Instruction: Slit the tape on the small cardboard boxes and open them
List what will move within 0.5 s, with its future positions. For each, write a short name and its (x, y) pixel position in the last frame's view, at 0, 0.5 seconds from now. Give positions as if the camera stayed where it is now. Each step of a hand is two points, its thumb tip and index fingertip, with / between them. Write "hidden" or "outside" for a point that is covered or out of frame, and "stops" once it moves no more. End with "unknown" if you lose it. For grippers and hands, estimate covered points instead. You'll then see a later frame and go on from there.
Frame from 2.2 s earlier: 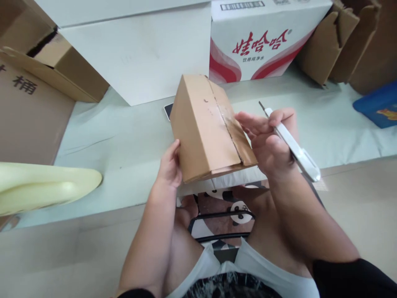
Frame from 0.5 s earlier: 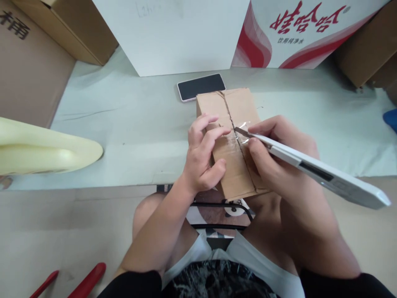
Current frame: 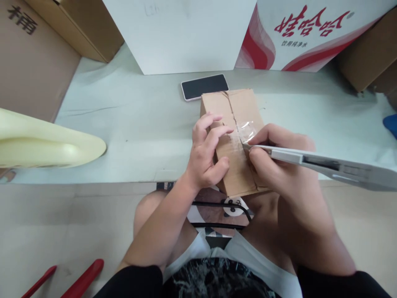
white utility knife: (319, 164) (373, 152)
left hand: (231, 161)/(233, 132) (222, 158)/(225, 129)
right hand: (252, 150)/(254, 155) (338, 137)/(344, 139)

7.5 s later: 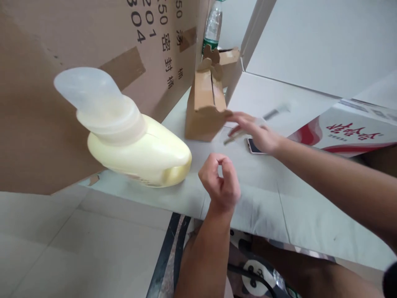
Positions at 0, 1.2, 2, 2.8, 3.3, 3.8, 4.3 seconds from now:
small taped cardboard box: (206, 103) (317, 198) (300, 192) (275, 188) (257, 202) (299, 188) (305, 185)
white utility knife: (261, 122) outside outside (354, 217) (343, 226) outside outside
left hand: (226, 161)/(231, 173) (296, 167)/(278, 173) (295, 175)/(288, 159) (278, 170)/(283, 165) (255, 165)/(261, 165) unknown
right hand: (235, 114)/(224, 122) outside outside/(396, 239) (349, 202)/(319, 202) (338, 202)/(310, 210) outside/(370, 194) outside

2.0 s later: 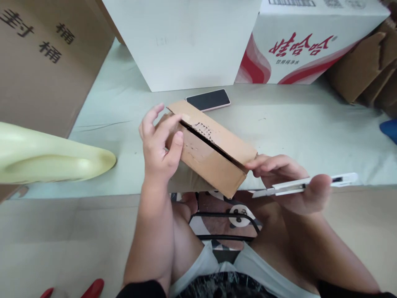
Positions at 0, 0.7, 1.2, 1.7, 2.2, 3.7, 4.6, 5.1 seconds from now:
small taped cardboard box: (211, 149) (205, 150) (182, 169) (232, 142) (230, 138) (232, 158) stops
white utility knife: (305, 185) (269, 157) (256, 169) (301, 156) (324, 157) (294, 179) (286, 176) (287, 178)
left hand: (182, 134)/(182, 118) (176, 133)/(185, 126) (151, 135)/(161, 133) unknown
right hand: (326, 177)/(262, 173) (262, 143)/(245, 151) (251, 147)/(232, 162) (308, 131)/(278, 129) (351, 124)/(298, 137) (240, 149)/(243, 150) stops

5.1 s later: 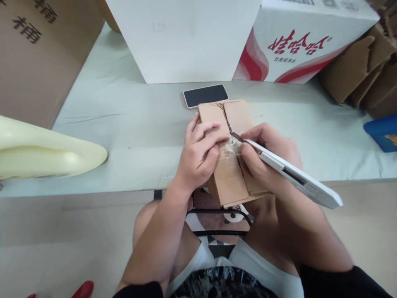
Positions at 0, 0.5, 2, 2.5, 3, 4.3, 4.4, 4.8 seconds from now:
white utility knife: (287, 171) (288, 170) (293, 171) (288, 167) (297, 166) (301, 171) (303, 170) (300, 171)

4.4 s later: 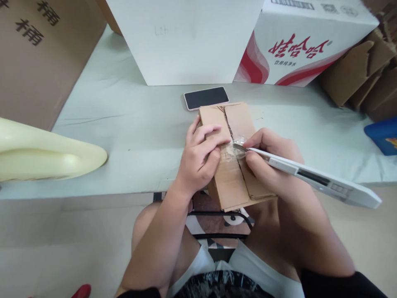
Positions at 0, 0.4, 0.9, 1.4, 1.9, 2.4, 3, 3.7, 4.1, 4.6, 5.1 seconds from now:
white utility knife: (307, 175) (303, 175) (304, 175) (307, 177) (309, 178) (316, 180) (317, 180) (317, 180) (319, 180) (320, 178) (322, 183)
right hand: (247, 154)/(246, 152) (245, 156)/(245, 152) (245, 157)/(243, 154) (246, 159)/(245, 157) (247, 160)/(247, 158) (250, 159)/(251, 158) (252, 158)/(250, 160) (252, 159)/(250, 160) (252, 160)/(251, 160) (251, 161)/(251, 163) (251, 164)/(253, 167)

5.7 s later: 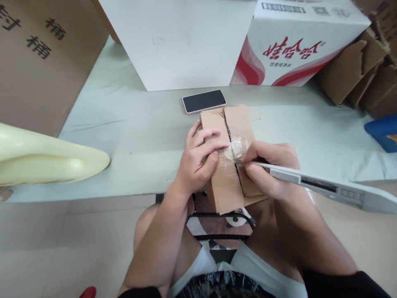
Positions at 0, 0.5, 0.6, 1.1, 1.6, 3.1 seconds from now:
small taped cardboard box: (232, 158) (231, 157) (229, 156) (207, 125) (219, 122) (234, 98)
white utility knife: (318, 184) (340, 179) (324, 171) (278, 148) (280, 149) (290, 153)
left hand: (215, 150)/(228, 147) (209, 147)/(223, 146) (206, 145)/(220, 144) (182, 133)/(185, 129) (191, 136)/(195, 125) (219, 153)/(200, 111)
right hand: (247, 168)/(252, 174) (285, 155)/(288, 156) (288, 146)/(285, 146) (255, 132)/(256, 137) (263, 130)/(260, 138) (269, 132)/(268, 137)

